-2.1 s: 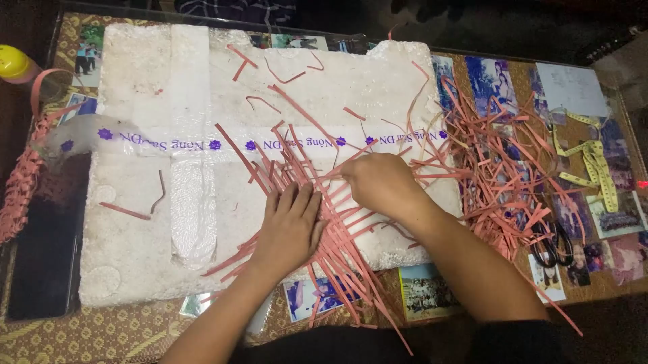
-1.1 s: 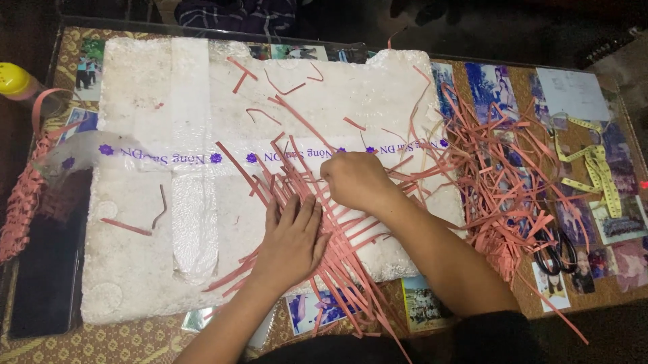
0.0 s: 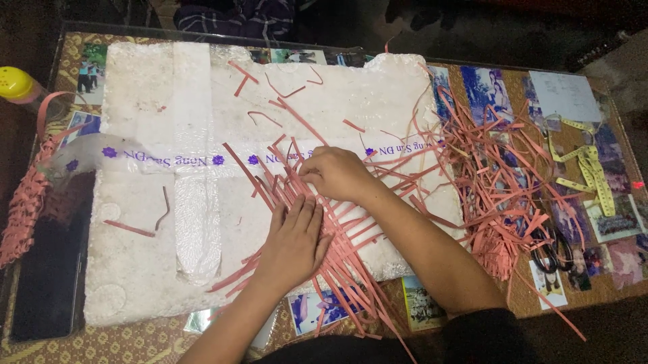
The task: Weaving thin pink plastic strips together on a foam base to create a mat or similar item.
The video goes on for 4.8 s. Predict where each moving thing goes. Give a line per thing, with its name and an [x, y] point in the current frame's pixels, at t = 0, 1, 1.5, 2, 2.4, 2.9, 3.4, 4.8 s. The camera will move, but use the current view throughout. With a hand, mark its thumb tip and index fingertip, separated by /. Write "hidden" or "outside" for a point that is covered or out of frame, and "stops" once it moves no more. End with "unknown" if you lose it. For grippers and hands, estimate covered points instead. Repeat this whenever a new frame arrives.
long thin pink plastic strip: [373, 168] [368, 154] [362, 149] [375, 155] [370, 172] [368, 183] [365, 183] [362, 182]
left hand: [332, 237]/[320, 209] [333, 238]/[321, 208] [332, 238]/[326, 208] [334, 238]/[324, 209] [309, 218]/[310, 210] [300, 197]/[296, 191] [294, 180]/[292, 178] [296, 193]/[304, 175]
right hand: [306, 177]/[303, 178] [301, 180]/[302, 178] [304, 187]/[305, 182] [313, 186]/[318, 185] [306, 182]/[303, 189] [309, 186]/[309, 187] stops

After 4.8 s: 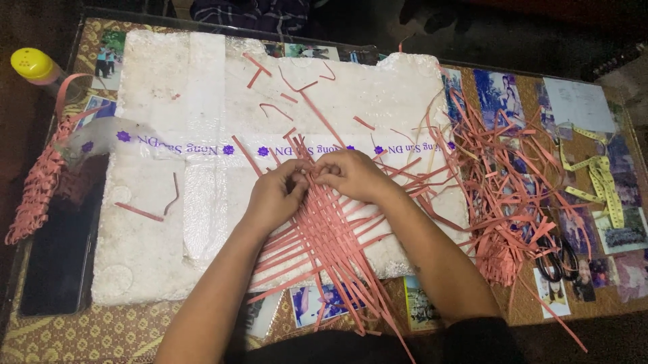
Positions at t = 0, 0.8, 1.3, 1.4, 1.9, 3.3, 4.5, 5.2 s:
left hand: [304, 187]/[312, 169] [298, 187]/[301, 164] [300, 176]/[294, 172] [302, 179]/[295, 176] [292, 185]/[291, 185] [297, 195]/[293, 193] [292, 189]/[297, 182] [293, 192]/[297, 187]
right hand: [319, 182]/[317, 177] [334, 175]/[332, 179] [336, 173]/[331, 178] [334, 174]/[331, 179] [336, 171]/[331, 177] [339, 173]/[334, 179] [333, 174]/[333, 174] [333, 174]/[331, 173]

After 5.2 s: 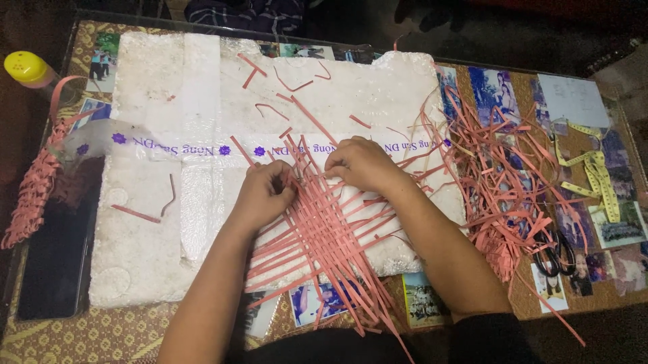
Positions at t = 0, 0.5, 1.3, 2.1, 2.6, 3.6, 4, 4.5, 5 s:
left hand: [290, 192]/[293, 187] [292, 193]/[296, 185] [288, 189]/[288, 180] [295, 190]/[288, 184] [296, 189]/[293, 185] [294, 188]/[296, 171] [294, 184]/[298, 165] [297, 186]/[299, 160] [276, 170]/[277, 158]

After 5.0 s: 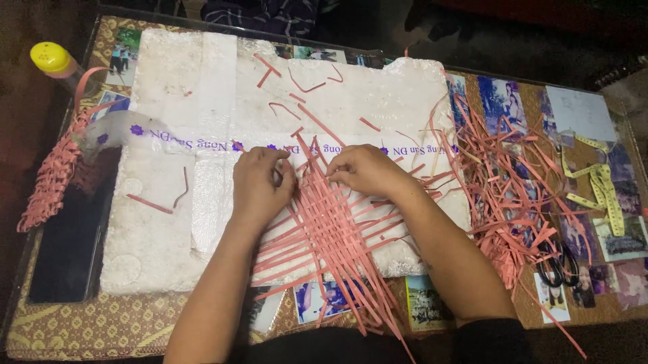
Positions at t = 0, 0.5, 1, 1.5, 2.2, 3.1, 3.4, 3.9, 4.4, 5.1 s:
left hand: [287, 168]/[288, 156] [289, 175]/[271, 160] [289, 177]/[279, 169] [295, 178]/[287, 174] [294, 195]/[299, 188] [294, 201]/[301, 187] [292, 199]/[303, 184] [291, 194]/[295, 166] [289, 191]/[287, 181] [275, 194]/[272, 195]
right hand: [334, 176]/[329, 175] [333, 180]/[329, 181] [332, 181]/[331, 183] stops

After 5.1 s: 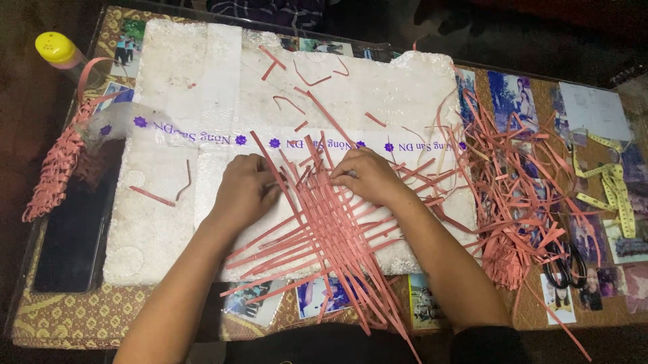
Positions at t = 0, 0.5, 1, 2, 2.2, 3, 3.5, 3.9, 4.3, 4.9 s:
left hand: [278, 188]/[275, 188] [297, 193]/[299, 189] [299, 202]/[303, 198] [294, 196]/[293, 194] [292, 197]/[291, 196] [298, 201]/[293, 197] [298, 202]/[296, 197] [297, 202]/[292, 196] [299, 202]/[296, 194] [296, 203]/[291, 197]
right hand: [335, 182]/[335, 180] [335, 182]/[335, 180] [336, 181]/[335, 179] [335, 182]/[335, 181] [336, 182]/[336, 180] [335, 184]/[336, 181] [335, 182]/[333, 176] [337, 182]/[338, 177] [339, 182]/[337, 181] [313, 197]/[310, 194]

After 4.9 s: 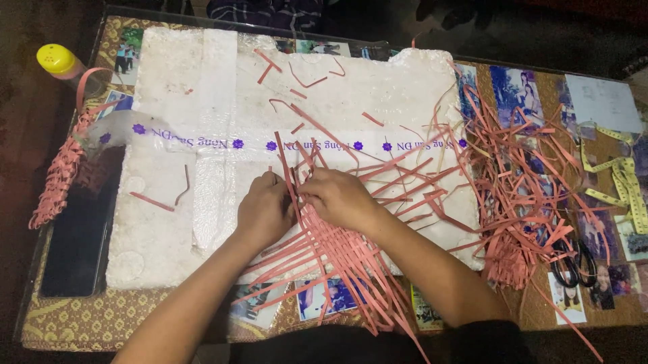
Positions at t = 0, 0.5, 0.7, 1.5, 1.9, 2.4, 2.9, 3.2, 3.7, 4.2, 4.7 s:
long thin pink plastic strip: [367, 174] [362, 162] [362, 161] [362, 161] [361, 158] stops
left hand: [293, 206]/[288, 200] [294, 207]/[288, 198] [294, 203]/[288, 200] [291, 202]/[290, 198] [291, 203]/[295, 195] [289, 204]/[289, 195] [292, 203]/[290, 199] [287, 195]/[286, 192] [289, 193]/[287, 196] [285, 190]/[282, 197] [290, 196]/[286, 195]

